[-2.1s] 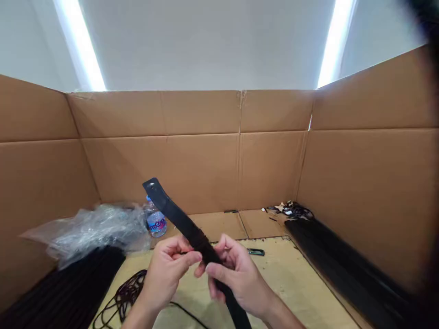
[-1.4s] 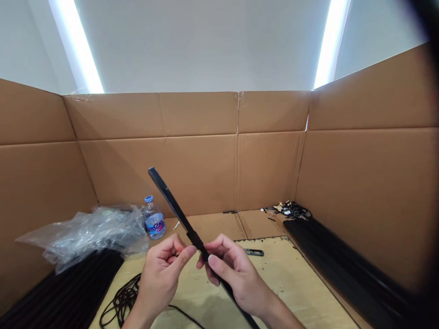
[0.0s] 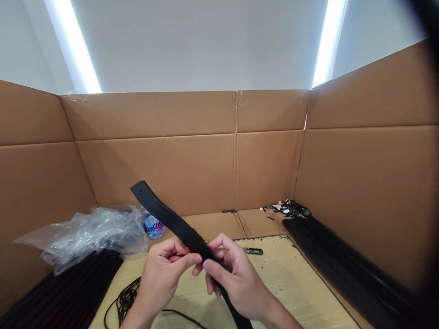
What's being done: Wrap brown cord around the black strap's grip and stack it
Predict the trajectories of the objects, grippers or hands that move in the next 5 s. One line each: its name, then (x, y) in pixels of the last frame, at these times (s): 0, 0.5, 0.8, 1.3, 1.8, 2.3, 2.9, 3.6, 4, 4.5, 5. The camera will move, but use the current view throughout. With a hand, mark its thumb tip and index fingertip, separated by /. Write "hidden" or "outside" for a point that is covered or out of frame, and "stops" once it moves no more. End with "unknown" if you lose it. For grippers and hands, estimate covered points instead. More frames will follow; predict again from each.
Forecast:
black curved strap: (206, 253) (206, 255) (205, 258) (200, 261) (205, 258) (212, 258) (217, 258) (214, 258) (217, 260) (215, 258) (212, 254)
brown cord: (128, 300) (127, 300) (128, 299) (125, 300) (130, 300) (133, 303) (134, 305) (134, 305) (134, 305) (136, 303) (130, 310)
left hand: (199, 255)/(185, 264) (198, 252)/(184, 267) (205, 262)/(200, 256) (199, 261)/(191, 258) (206, 264)/(202, 257) (210, 252)/(203, 265) (213, 250)/(207, 263) (208, 245)/(197, 262) (214, 248)/(206, 263) (210, 246)/(202, 260) (202, 240)/(195, 256)
right hand: (206, 260)/(208, 259) (202, 269)/(206, 265) (195, 280)/(201, 259) (194, 288)/(197, 266) (202, 270)/(205, 245) (215, 242)/(212, 262) (216, 238)/(213, 261) (213, 242)/(214, 259) (214, 245)/(213, 272) (213, 250)/(210, 265) (211, 245)/(209, 263)

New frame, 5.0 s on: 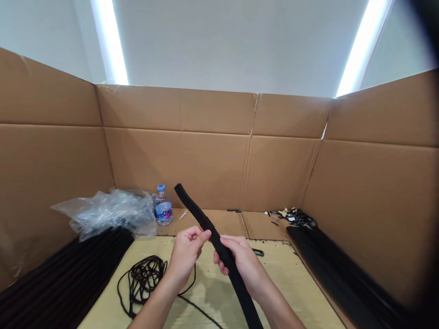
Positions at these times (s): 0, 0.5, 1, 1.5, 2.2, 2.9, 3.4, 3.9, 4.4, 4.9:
black curved strap: (218, 244) (219, 282) (222, 291) (227, 303) (228, 302) (238, 314) (241, 320) (232, 308) (233, 324) (230, 309)
brown cord: (145, 278) (142, 288) (149, 280) (153, 279) (155, 279) (159, 275) (158, 276) stops
left hand: (211, 230)/(202, 244) (214, 274)/(208, 286) (215, 282)/(206, 299) (219, 291)/(211, 311) (222, 295)/(218, 310) (231, 304)/(233, 322) (234, 311)/outside (225, 301)/(218, 321) (229, 320)/(228, 327) (225, 298)/(217, 314)
right hand: (219, 236)/(215, 251) (216, 307)/(226, 291) (234, 306)/(230, 302) (233, 311)/(237, 319) (237, 302)/(231, 317) (240, 297)/(235, 321) (239, 296)/outside (239, 304)/(233, 321) outside (235, 309)/(232, 310)

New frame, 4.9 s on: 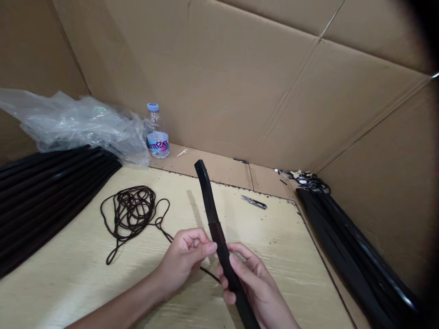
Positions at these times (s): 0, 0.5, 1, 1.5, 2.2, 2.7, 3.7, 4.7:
black curved strap: (223, 254) (223, 262) (222, 253) (223, 265) (223, 259) (224, 252) (220, 259) (230, 266)
left hand: (219, 244)/(206, 254) (222, 264)/(222, 258) (219, 249)/(206, 251) (221, 260)/(208, 260) (220, 255)/(209, 254) (221, 246)/(216, 259) (223, 262)/(225, 258) (227, 262)/(222, 271)
right hand: (230, 257)/(224, 252) (222, 272)/(226, 273) (230, 265)/(224, 254) (216, 289)/(229, 273) (219, 278)/(221, 272) (234, 256)/(231, 266) (222, 275)/(220, 262) (232, 248)/(227, 289)

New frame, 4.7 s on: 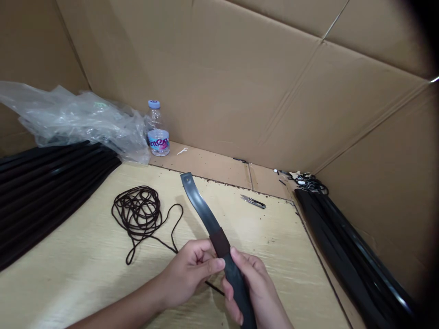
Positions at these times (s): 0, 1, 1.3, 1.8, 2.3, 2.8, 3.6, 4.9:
black curved strap: (229, 264) (218, 260) (218, 266) (218, 246) (220, 248) (221, 254) (222, 249) (213, 253)
left hand: (226, 260)/(221, 269) (218, 251)/(217, 260) (214, 257)/(214, 261) (210, 230)/(199, 246) (212, 236)/(203, 254) (216, 244)/(203, 258) (217, 242)/(209, 261) (218, 255)/(214, 263)
right hand: (231, 246)/(226, 287) (223, 286)/(216, 265) (212, 319)/(223, 276) (227, 261)/(216, 245) (225, 260)/(228, 263) (222, 280)/(231, 275) (228, 255)/(231, 265) (224, 261)/(216, 258)

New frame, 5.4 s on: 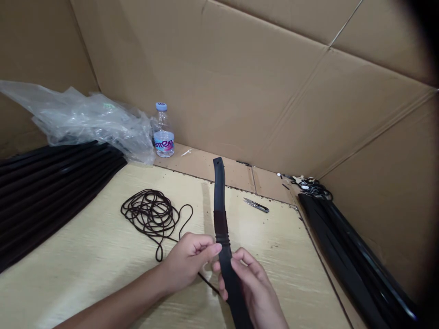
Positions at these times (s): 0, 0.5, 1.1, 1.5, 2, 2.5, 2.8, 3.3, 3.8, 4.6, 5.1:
brown cord: (151, 214) (152, 214) (151, 214) (151, 215) (151, 215) (153, 216) (155, 217) stops
left hand: (224, 247)/(217, 270) (223, 250)/(217, 277) (224, 251)/(216, 275) (226, 257)/(214, 276) (224, 258)/(209, 273) (225, 258)/(217, 270) (223, 251)/(214, 275) (223, 255)/(209, 274) (225, 256)/(216, 273) (224, 254)/(210, 277) (225, 253)/(208, 275)
right hand: (234, 255)/(232, 267) (232, 256)/(230, 266) (225, 266)/(230, 276) (217, 273)/(220, 270) (218, 271)/(216, 266) (232, 264)/(225, 255) (221, 271)/(223, 263) (220, 277)/(225, 271) (216, 280)/(219, 259) (223, 270)/(232, 273) (218, 281)/(227, 255)

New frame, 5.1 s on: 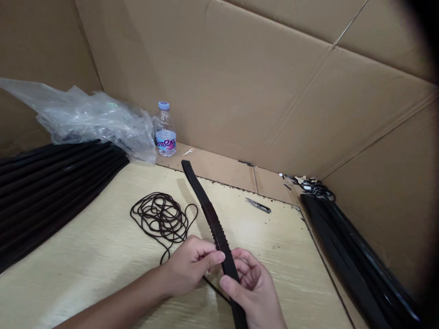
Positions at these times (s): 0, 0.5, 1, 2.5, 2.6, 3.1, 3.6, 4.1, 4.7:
left hand: (227, 253)/(210, 274) (226, 252)/(217, 272) (225, 251)/(216, 272) (225, 254)/(211, 272) (227, 258)/(214, 274) (226, 256)/(211, 275) (229, 263)/(223, 273) (234, 261)/(232, 263) (231, 253)/(227, 264)
right hand: (221, 280)/(229, 254) (235, 260)/(225, 250) (233, 265)/(237, 270) (233, 270)/(235, 265) (231, 271)/(232, 261) (219, 276)/(224, 259) (223, 271)/(222, 255) (224, 270)/(239, 268) (235, 248)/(231, 287)

